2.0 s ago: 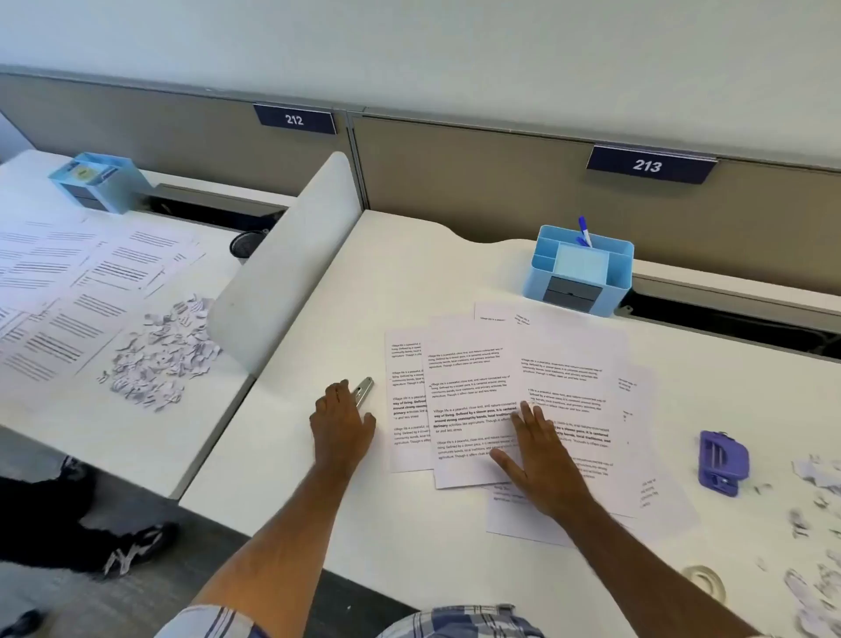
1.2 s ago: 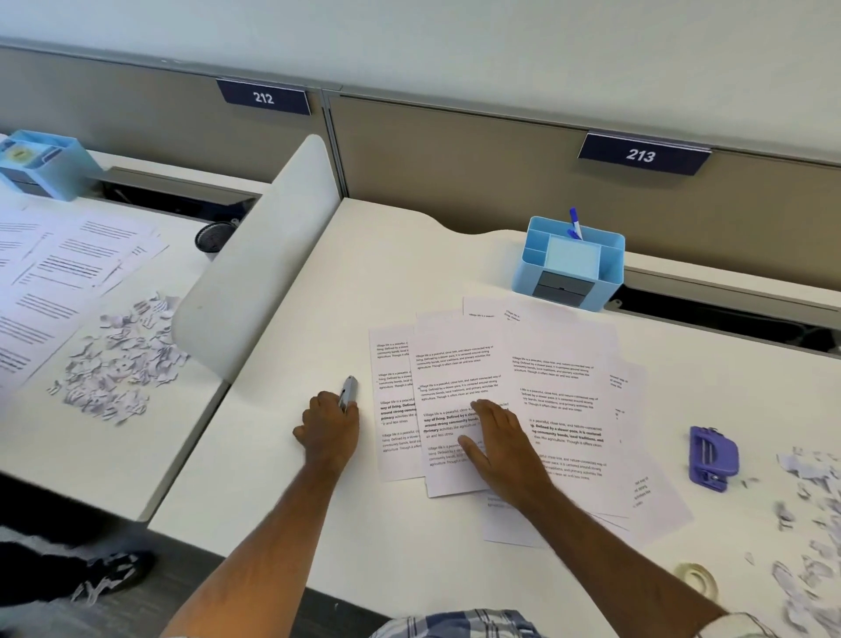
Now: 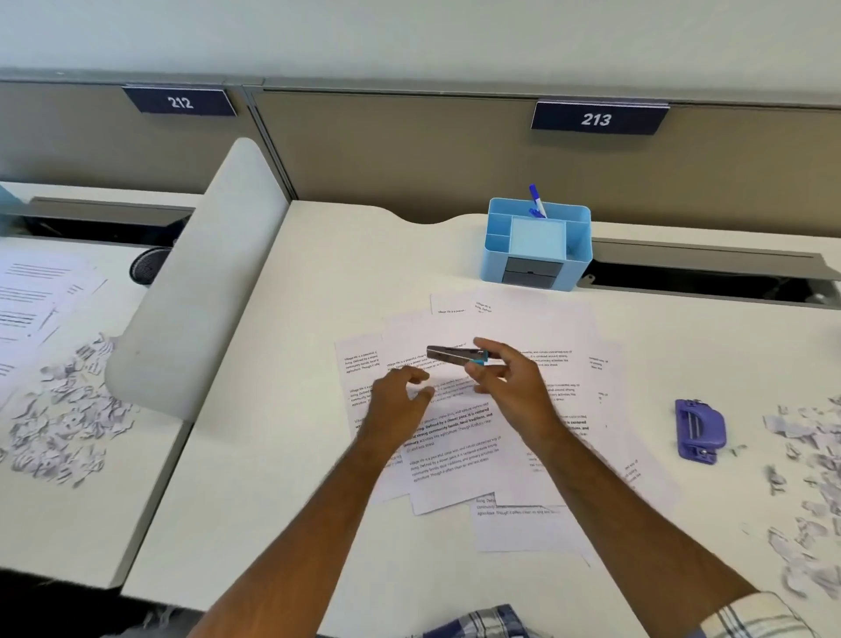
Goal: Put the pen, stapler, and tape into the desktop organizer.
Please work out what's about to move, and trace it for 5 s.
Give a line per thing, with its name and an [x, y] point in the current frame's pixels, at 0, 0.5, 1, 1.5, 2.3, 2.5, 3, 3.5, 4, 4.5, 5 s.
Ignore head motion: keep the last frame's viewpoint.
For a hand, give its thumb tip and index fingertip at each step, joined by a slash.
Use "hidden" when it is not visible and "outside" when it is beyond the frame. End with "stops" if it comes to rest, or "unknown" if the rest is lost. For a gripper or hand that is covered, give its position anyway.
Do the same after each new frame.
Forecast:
small silver and blue stapler: [457, 357] [510, 285] [506, 222] [500, 232] [502, 245] stops
purple hole punch: [699, 430] [699, 430] [699, 430] [699, 430] [699, 430] [699, 430] [699, 430] [699, 430] [694, 429] [685, 429] [704, 378]
left hand: [428, 387]/[425, 376] [381, 369]/[348, 347] [386, 370]/[348, 351] [388, 366]/[350, 349] [389, 366]/[350, 349] [384, 363]/[347, 345] [403, 376]/[373, 349] [473, 397]/[448, 361] [545, 418]/[516, 380] [618, 426]/[564, 381] [604, 401]/[556, 361]
right hand: [468, 367]/[475, 342] [505, 279]/[523, 266] [502, 214]/[518, 202] [491, 235]/[507, 221] [493, 254]/[511, 230] [500, 273]/[522, 248] [549, 351]/[567, 325] [614, 406]/[629, 382] [706, 431]/[726, 422] [703, 429]/[718, 446] [719, 387]/[729, 397]

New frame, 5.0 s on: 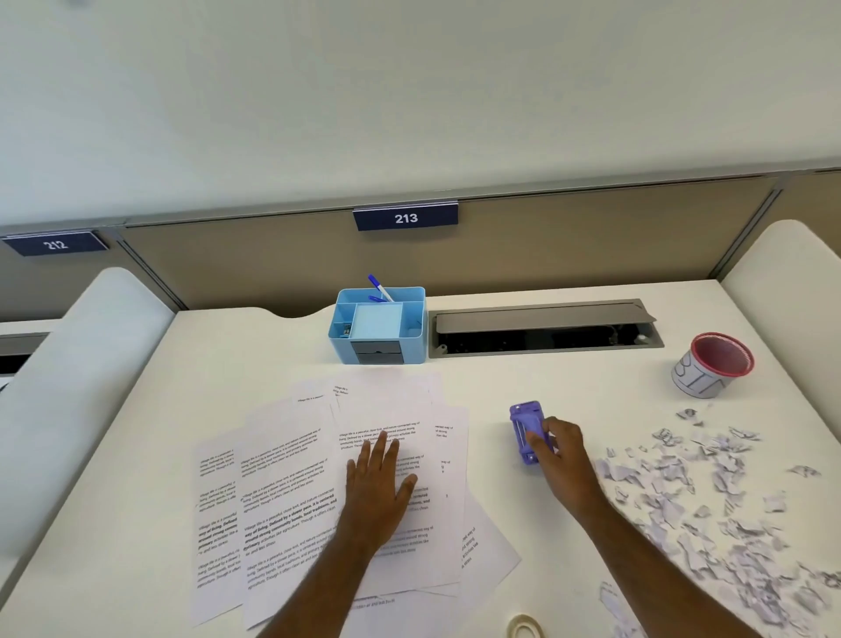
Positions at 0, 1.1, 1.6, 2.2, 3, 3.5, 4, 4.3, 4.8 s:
purple hole punch: [531, 431] [426, 323] [418, 315] [412, 326] stops
roll of tape: [524, 630] [524, 630] [524, 630] [524, 630] [524, 630] [524, 630] [524, 630] [525, 628] [491, 572]
left hand: [415, 472]/[391, 435] [409, 453]/[389, 418] [408, 452]/[388, 417] [409, 452]/[387, 416] [405, 448]/[387, 412] [407, 521]/[386, 476] [409, 569]/[388, 517] [411, 577]/[390, 523] [384, 563]/[365, 512]
right hand: [533, 440]/[539, 449] [413, 305]/[426, 322] [401, 300]/[416, 304] [402, 316]/[409, 310] [457, 420]/[461, 421] [503, 507]/[505, 502] [509, 637]/[513, 592] outside/[515, 616] [483, 608]/[479, 563]

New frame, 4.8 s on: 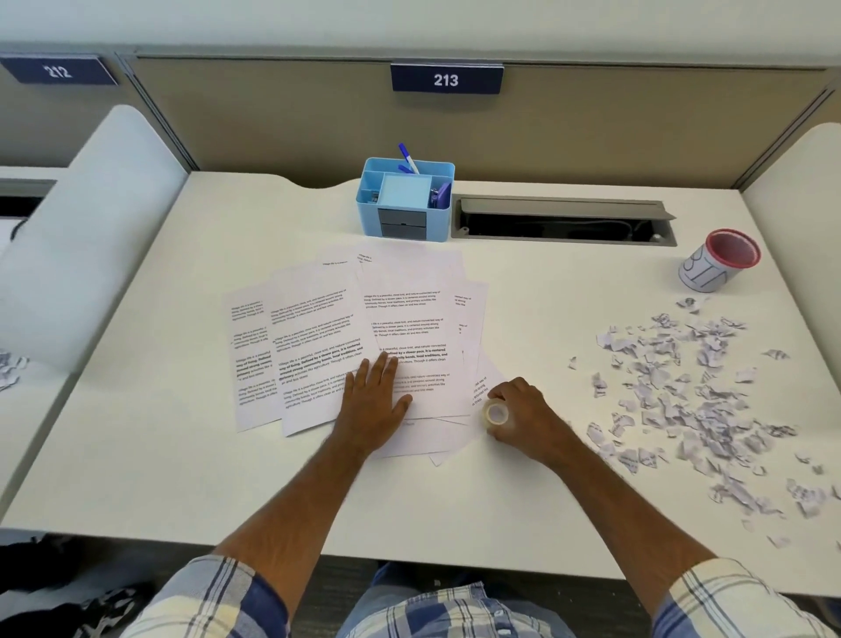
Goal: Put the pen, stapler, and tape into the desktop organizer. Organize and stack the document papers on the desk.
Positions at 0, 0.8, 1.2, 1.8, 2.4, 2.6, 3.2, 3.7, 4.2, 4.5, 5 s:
roll of tape: [497, 413] [409, 251] [396, 193] [405, 187] stops
printed paper sheet: [319, 345] [319, 345] [319, 345] [319, 345] [319, 345] [319, 345] [319, 345] [323, 349] [359, 368] [358, 366] [351, 371]
left hand: [409, 394]/[391, 358] [348, 342]/[333, 311] [331, 325]/[322, 296] [336, 330]/[324, 304] [334, 326]/[322, 300] [330, 324]/[316, 296] [303, 379]/[259, 354] [313, 399]/[271, 358] [325, 404]/[299, 352] [333, 395]/[307, 353] [318, 366]/[321, 351]
right hand: [492, 431]/[491, 401] [396, 264]/[407, 238] [388, 201]/[394, 176] [403, 193]/[403, 171] [404, 195]/[406, 169] [404, 235]/[412, 214] [428, 377]/[443, 355] [433, 373]/[456, 358] [406, 365]/[427, 357] [389, 367]/[410, 360] [386, 375]/[402, 368]

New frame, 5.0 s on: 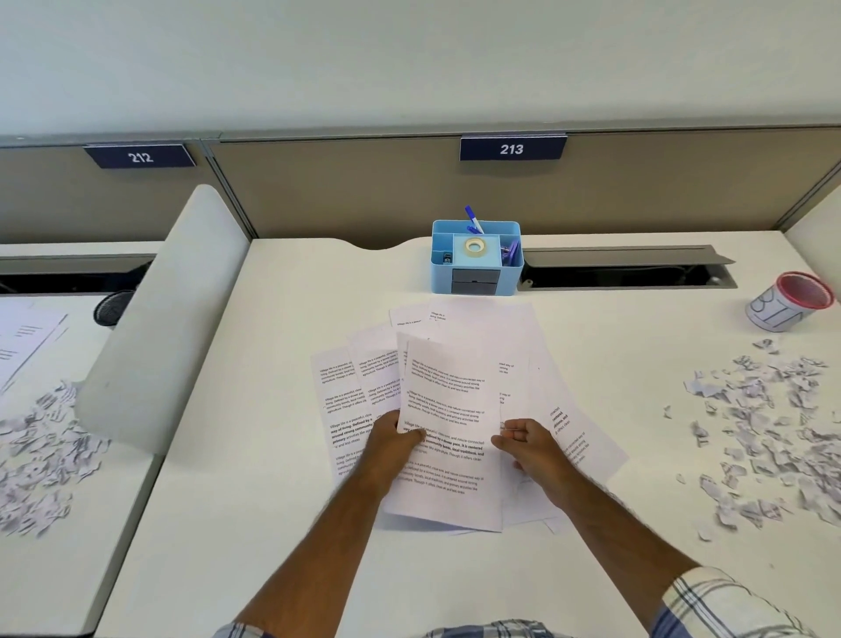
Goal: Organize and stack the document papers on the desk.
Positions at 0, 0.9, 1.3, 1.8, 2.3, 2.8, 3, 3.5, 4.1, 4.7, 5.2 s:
printed paper sheet: [449, 434] [477, 442] [534, 384] [564, 409] [573, 424] [587, 416] [595, 411] [604, 409] [603, 407] [592, 421] [632, 393]
printed paper sheet: [513, 401] [541, 339] [558, 302] hidden hidden hidden hidden hidden hidden hidden hidden
printed paper sheet: hidden hidden [690, 460] [690, 460] [690, 460] [690, 460] [690, 460] [570, 420] [578, 397] [778, 383] [769, 435]
left hand: [424, 433]/[423, 416] [447, 450]/[443, 430] [493, 408]/[489, 388] [521, 400]/[518, 390] [543, 418]/[539, 404] [553, 398]/[541, 382] [514, 397]/[497, 384] [469, 431]/[416, 414] [470, 433]/[444, 414] [494, 385]/[476, 368] [527, 429]/[504, 410]
right hand: [493, 438]/[503, 428] [512, 429]/[512, 410] [581, 392]/[587, 376] [617, 406]/[623, 382] [614, 426]/[614, 402] [629, 424]/[627, 407] [636, 418]/[638, 402] [639, 416]/[639, 402] [635, 412]/[637, 400] [632, 426]/[626, 409] [634, 418]/[619, 395]

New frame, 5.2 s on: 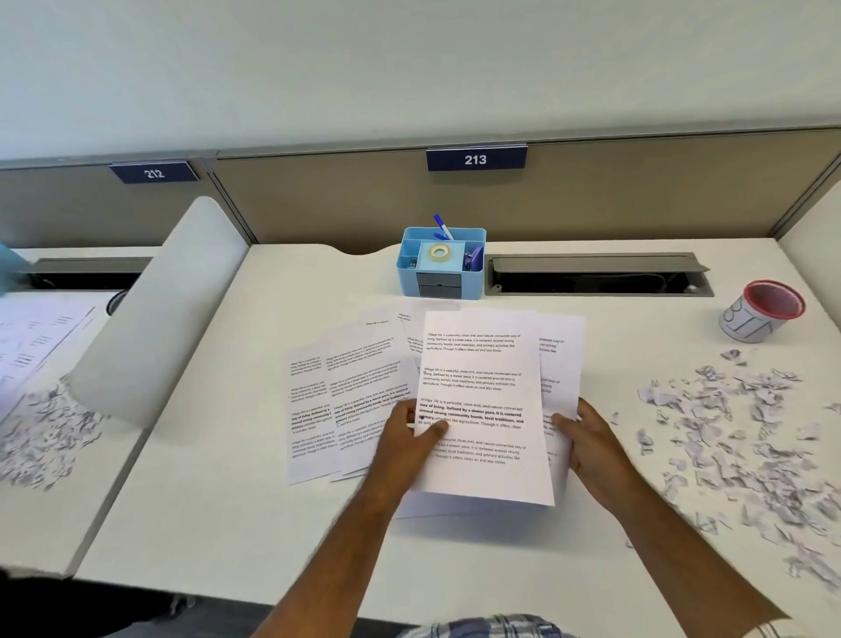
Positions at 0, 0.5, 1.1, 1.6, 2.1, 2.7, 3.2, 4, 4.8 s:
printed paper sheet: [482, 405] [485, 423] [483, 413] [485, 405] [482, 412] hidden hidden hidden hidden
printed paper sheet: [368, 395] [368, 395] [371, 395] [371, 389] [392, 378] [469, 410] [480, 396] [491, 439] [526, 425]
left hand: [443, 421]/[427, 404] [446, 426]/[436, 415] [384, 434]/[332, 433] [359, 429]/[345, 420] [370, 417]/[361, 398] [427, 454]/[417, 423] [434, 411]/[430, 388] [455, 435]/[452, 409] [435, 390]/[428, 382]
right hand: [556, 418]/[547, 396] [539, 425]/[544, 397] [544, 430]/[550, 404] [537, 427]/[544, 404] [530, 433]/[533, 409] [520, 416]/[523, 392] [524, 424]/[532, 396] [537, 439]/[540, 418] [562, 438]/[562, 425]

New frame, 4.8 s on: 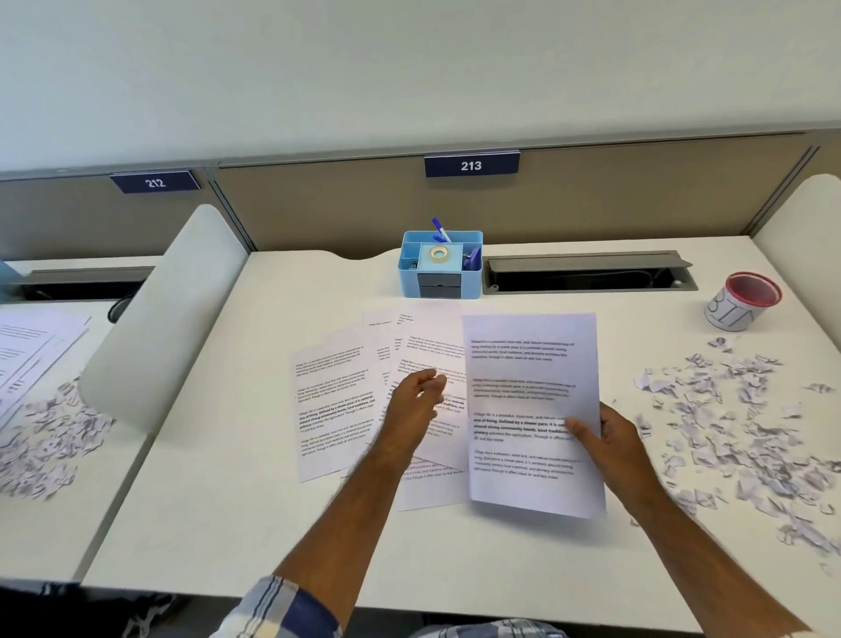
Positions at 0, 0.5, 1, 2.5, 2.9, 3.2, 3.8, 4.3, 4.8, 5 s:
printed paper sheet: [532, 412] [562, 434] [555, 428] hidden hidden hidden hidden hidden hidden hidden
printed paper sheet: [431, 388] [432, 396] [441, 389] [485, 421] [487, 423] [492, 393] [495, 387] [487, 390] [494, 387] [494, 376]
left hand: [445, 379]/[437, 373] [425, 432]/[378, 411] [424, 429]/[395, 411] [461, 452]/[447, 421] [435, 397]/[429, 393] [449, 389]/[445, 369] [450, 383]/[448, 360] [457, 374]/[452, 353] [455, 364]/[451, 344] [453, 358]/[444, 335]
right hand: [568, 420]/[567, 408] [595, 442]/[594, 427] [586, 436]/[587, 424] [535, 401]/[532, 387] [530, 411]/[530, 387] [529, 392]/[528, 374] [535, 379]/[539, 356] [532, 381]/[538, 352] [531, 366]/[550, 348] [536, 359]/[560, 340]

